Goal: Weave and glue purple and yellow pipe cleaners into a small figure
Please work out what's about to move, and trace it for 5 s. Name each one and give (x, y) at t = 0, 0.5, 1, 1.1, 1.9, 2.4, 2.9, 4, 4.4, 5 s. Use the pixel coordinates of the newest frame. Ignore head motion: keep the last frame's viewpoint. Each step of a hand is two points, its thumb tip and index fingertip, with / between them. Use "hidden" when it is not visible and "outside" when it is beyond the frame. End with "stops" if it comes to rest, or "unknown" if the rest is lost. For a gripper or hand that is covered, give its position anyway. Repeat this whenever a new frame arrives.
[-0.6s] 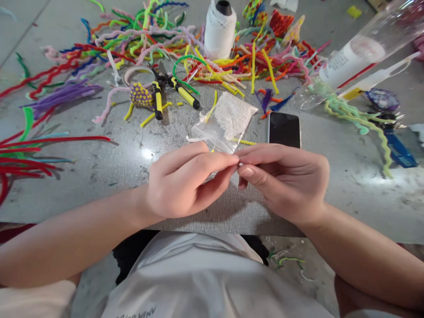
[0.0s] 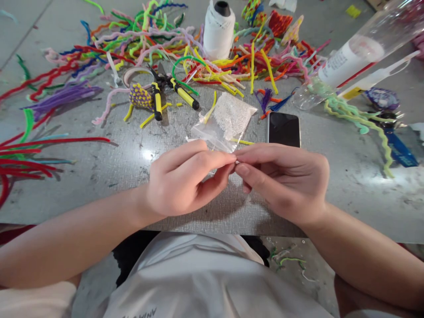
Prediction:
white thread with needle: hidden hidden hidden hidden (222, 179) (222, 187) (219, 183) stops
left hand: (229, 167)/(235, 164) (229, 169)/(238, 171) (226, 168)/(234, 173) (224, 167)/(233, 173) (215, 172)/(224, 169) (238, 167)/(238, 156) (242, 162)/(237, 158) (261, 171)/(231, 173) (260, 160)/(229, 169) (258, 162)/(230, 170)
right hand: (232, 172)/(231, 166) (237, 168)/(236, 178) (234, 170)/(237, 181) (234, 169)/(237, 181) (253, 159)/(257, 168) (237, 168)/(239, 173) (238, 157)/(234, 162) (245, 177)/(267, 186) (256, 173)/(253, 183) (248, 189)/(259, 195)

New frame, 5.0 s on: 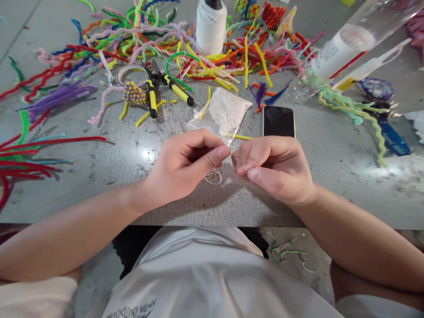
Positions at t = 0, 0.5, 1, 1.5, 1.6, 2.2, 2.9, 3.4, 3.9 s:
white thread with needle: (213, 176) (214, 176) (214, 176) (211, 174) (212, 175) (215, 176) (218, 168) (211, 153) (210, 151)
left hand: (247, 152)/(224, 162) (246, 150)/(223, 162) (246, 152)/(223, 162) (231, 146)/(225, 160) (230, 154)/(228, 159) (223, 156)/(229, 158) (219, 160)/(219, 166) (214, 171)/(214, 174) (217, 173)/(215, 173)
right hand: (238, 179)/(251, 185) (244, 178)/(246, 185) (242, 182)/(261, 189) (234, 162)/(227, 171) (233, 159)/(226, 170) (232, 155)/(219, 167) (229, 162)/(229, 175) (232, 170)/(232, 184) (234, 168)/(232, 181)

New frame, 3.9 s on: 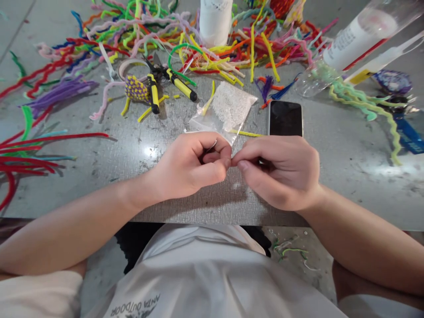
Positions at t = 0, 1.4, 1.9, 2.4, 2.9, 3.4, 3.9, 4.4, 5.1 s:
white thread with needle: (214, 148) (212, 172) (213, 172) (215, 175) (217, 162) (212, 173) stops
left hand: (221, 171)/(219, 171) (228, 149)/(232, 149) (239, 154)/(234, 156) (235, 167)/(245, 152) (225, 178)/(218, 178) (232, 147)/(231, 156) (223, 142)/(221, 148) (220, 143)/(220, 144) (227, 149)/(224, 151)
right hand: (239, 165)/(237, 179) (247, 132)/(247, 154) (225, 156)/(223, 151) (257, 119)/(255, 143) (224, 159)/(221, 157) (239, 133)/(239, 142) (226, 146)/(225, 138) (248, 132)/(236, 136) (239, 135)/(238, 142)

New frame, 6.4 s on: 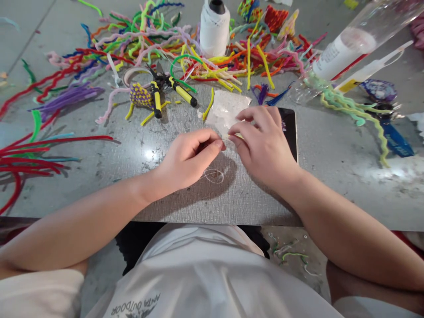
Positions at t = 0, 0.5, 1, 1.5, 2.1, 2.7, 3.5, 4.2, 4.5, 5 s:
white thread with needle: (213, 174) (211, 173) (218, 174) (226, 158) (225, 154) (224, 155) (209, 168) (225, 154) stops
left hand: (222, 145)/(221, 156) (224, 144)/(222, 155) (221, 152)/(224, 168) (224, 156)/(223, 172) (222, 156)/(220, 171) (224, 157)/(221, 172) (223, 158)/(217, 173) (220, 156)/(217, 171) (221, 155)/(215, 170) (224, 158)/(222, 168)
right hand: (234, 135)/(230, 138) (230, 143)/(225, 146) (231, 146)/(231, 143) (231, 156)/(237, 151) (227, 160)/(237, 153) (226, 159)/(234, 156) (226, 159)/(232, 156) (229, 156)/(225, 158) (232, 155)/(222, 162) (231, 160)/(224, 167)

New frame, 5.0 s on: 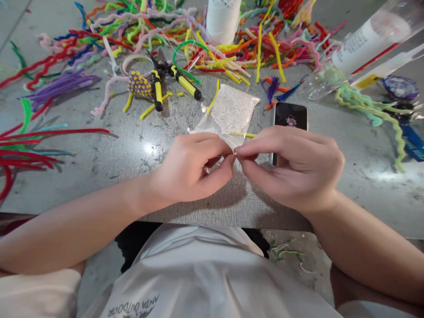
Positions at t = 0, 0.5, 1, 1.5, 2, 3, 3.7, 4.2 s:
white thread with needle: (234, 155) (222, 176) (223, 174) (263, 145) (263, 133) (252, 150) (225, 171) (229, 167)
left hand: (231, 158)/(227, 168) (240, 153)/(237, 157) (235, 154)/(235, 158) (232, 155)/(231, 160) (230, 154)/(229, 159) (219, 139)/(217, 147) (244, 157)/(241, 149) (241, 151)/(231, 152)
right hand: (239, 160)/(233, 169) (236, 161)/(237, 173) (252, 154)/(264, 155) (320, 105)/(325, 109) unknown

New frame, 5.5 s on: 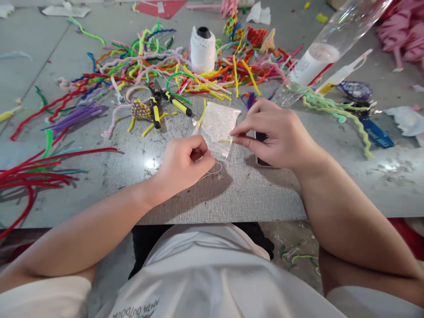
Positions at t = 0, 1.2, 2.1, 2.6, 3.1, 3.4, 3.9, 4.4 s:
white thread with needle: (216, 167) (214, 174) (212, 173) (212, 173) (211, 175) (212, 178) (211, 177) (209, 172)
left hand: (207, 157)/(203, 164) (216, 152)/(211, 163) (210, 149)/(203, 159) (209, 152)/(198, 164) (218, 143)/(224, 142) (237, 163)/(225, 160) (223, 156)/(211, 164) (222, 142)/(210, 150)
right hand: (235, 138)/(233, 139) (238, 118)/(242, 104) (217, 146)/(221, 146) (227, 126)/(236, 142) (217, 165)/(226, 163) (216, 158)/(225, 157) (213, 154)/(229, 159) (215, 154)/(220, 145)

